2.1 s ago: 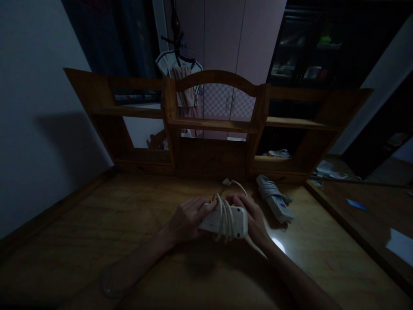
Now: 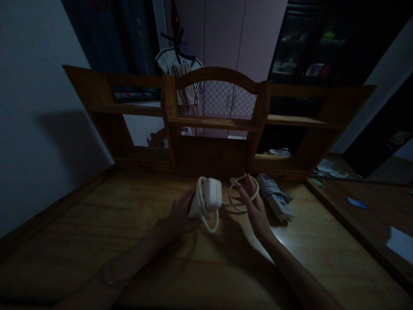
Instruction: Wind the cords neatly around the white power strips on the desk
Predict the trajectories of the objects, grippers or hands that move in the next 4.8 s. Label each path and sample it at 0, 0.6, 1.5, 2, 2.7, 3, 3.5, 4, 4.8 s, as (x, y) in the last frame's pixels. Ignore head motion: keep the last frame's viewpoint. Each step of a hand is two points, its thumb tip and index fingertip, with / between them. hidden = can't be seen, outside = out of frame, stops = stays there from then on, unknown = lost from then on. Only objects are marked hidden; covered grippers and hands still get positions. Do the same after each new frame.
white power strip with cream cord: (204, 198) (214, 214) (197, 187) (202, 191) (209, 203) (203, 192) (202, 191) (209, 214) (203, 190)
left hand: (205, 213)/(200, 188) (211, 227)/(217, 197) (203, 200)/(191, 179) (206, 204)/(199, 182) (208, 215)/(208, 188) (205, 203)/(200, 182) (205, 201)/(198, 181) (209, 228)/(209, 196) (203, 202)/(200, 183)
right hand: (244, 191)/(248, 176) (238, 192)/(232, 192) (248, 189)/(245, 185) (244, 192)/(244, 183) (252, 186)/(243, 184) (250, 188)/(242, 189) (238, 194)/(229, 196) (229, 201)/(223, 191) (249, 189)/(245, 190)

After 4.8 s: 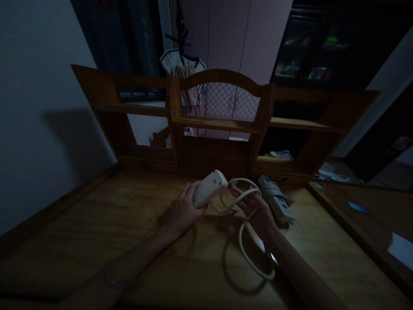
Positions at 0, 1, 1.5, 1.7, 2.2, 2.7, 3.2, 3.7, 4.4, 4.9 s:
white power strip with cream cord: (206, 190) (184, 187) (168, 184) (166, 185) (178, 181) (190, 190) (192, 192) (193, 191) (187, 191) (176, 188)
left hand: (205, 203)/(202, 183) (192, 184)/(193, 187) (179, 179)/(178, 184) (174, 179)/(175, 184) (190, 185)/(185, 180) (196, 189)/(200, 189) (196, 188)/(201, 186) (196, 186)/(202, 188) (187, 182)/(203, 183) (175, 177)/(196, 178)
right hand: (251, 191)/(248, 192) (253, 192)/(242, 186) (262, 188)/(263, 199) (260, 188)/(262, 201) (233, 203)/(235, 215) (230, 210)/(233, 221) (231, 209)/(232, 216) (231, 206)/(232, 216) (215, 217)/(210, 213) (204, 248)/(199, 250)

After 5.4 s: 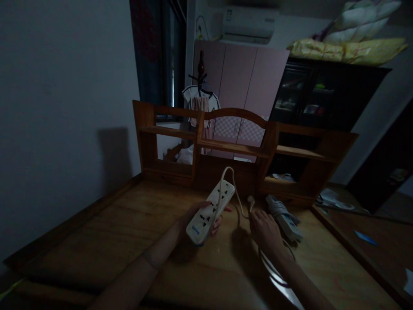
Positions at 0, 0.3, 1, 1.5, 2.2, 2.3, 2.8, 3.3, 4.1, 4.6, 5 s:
white power strip with cream cord: (211, 212) (213, 214) (217, 233) (215, 226) (220, 218) (220, 218) (221, 227) (221, 224) (205, 201) (215, 205) (218, 212)
left hand: (209, 203)/(229, 211) (211, 204)/(227, 214) (212, 236)/(228, 242) (209, 227)/(223, 233) (225, 216)/(229, 220) (224, 217)/(230, 219) (224, 232)/(235, 231) (227, 227)/(234, 225) (214, 199)/(210, 200) (208, 212)/(216, 195) (210, 219)/(223, 204)
right hand: (256, 223)/(251, 220) (249, 209)/(251, 189) (237, 199)/(229, 197) (236, 196)/(235, 200) (239, 205)/(236, 208) (240, 203)/(237, 208) (248, 197)/(241, 198) (235, 208)/(232, 212) (233, 214)/(232, 218) (235, 213)/(237, 215) (238, 219)/(242, 215)

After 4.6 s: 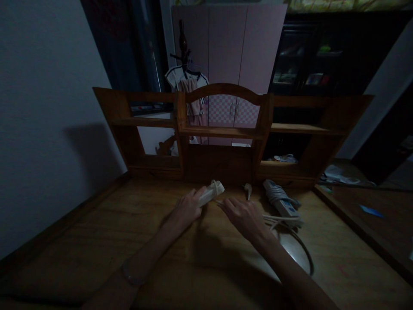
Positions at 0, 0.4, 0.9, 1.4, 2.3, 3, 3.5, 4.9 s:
white power strip with cream cord: (203, 198) (206, 206) (214, 217) (222, 229) (204, 205) (202, 209) (202, 212) (197, 199)
left hand: (198, 205)/(206, 187) (200, 213)/(214, 196) (208, 222)/(227, 208) (217, 230)/(227, 218) (209, 194)/(214, 194) (200, 187)/(213, 194) (202, 187)/(213, 194) (213, 201)/(206, 177)
right hand: (223, 207)/(227, 208) (227, 213)/(232, 207) (231, 216)/(238, 209) (233, 212)/(236, 211) (227, 196)/(225, 200) (225, 200)/(224, 202) (224, 202)/(224, 204) (223, 209)/(220, 209)

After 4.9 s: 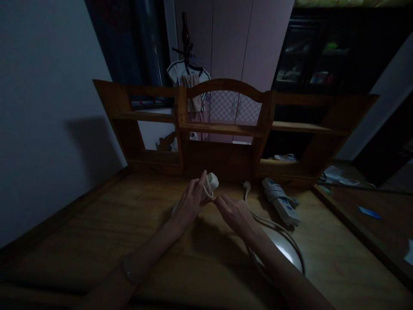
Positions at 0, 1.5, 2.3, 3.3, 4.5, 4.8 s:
white power strip with cream cord: (196, 195) (193, 200) (193, 202) (193, 205) (210, 219) (210, 214)
left hand: (212, 197)/(206, 173) (206, 203)/(209, 181) (207, 205)/(209, 184) (207, 209)/(211, 186) (221, 228)/(225, 211) (222, 221)/(218, 192)
right hand: (222, 205)/(219, 205) (215, 210)/(222, 206) (218, 208)/(223, 209) (216, 210)/(220, 209) (228, 201)/(225, 200) (229, 196)/(226, 196)

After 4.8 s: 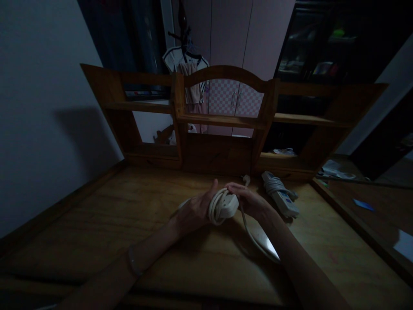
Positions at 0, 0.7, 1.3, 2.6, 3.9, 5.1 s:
white power strip with cream cord: (209, 208) (205, 194) (200, 189) (194, 206) (192, 217) (192, 218)
left hand: (221, 214)/(217, 185) (215, 201)/(212, 179) (212, 195)/(204, 173) (207, 184)/(206, 187) unknown
right hand: (228, 189)/(226, 189) (223, 190)/(223, 191) (216, 194)/(213, 187) (226, 202)/(218, 198) (221, 204)/(217, 204) (229, 197)/(226, 198)

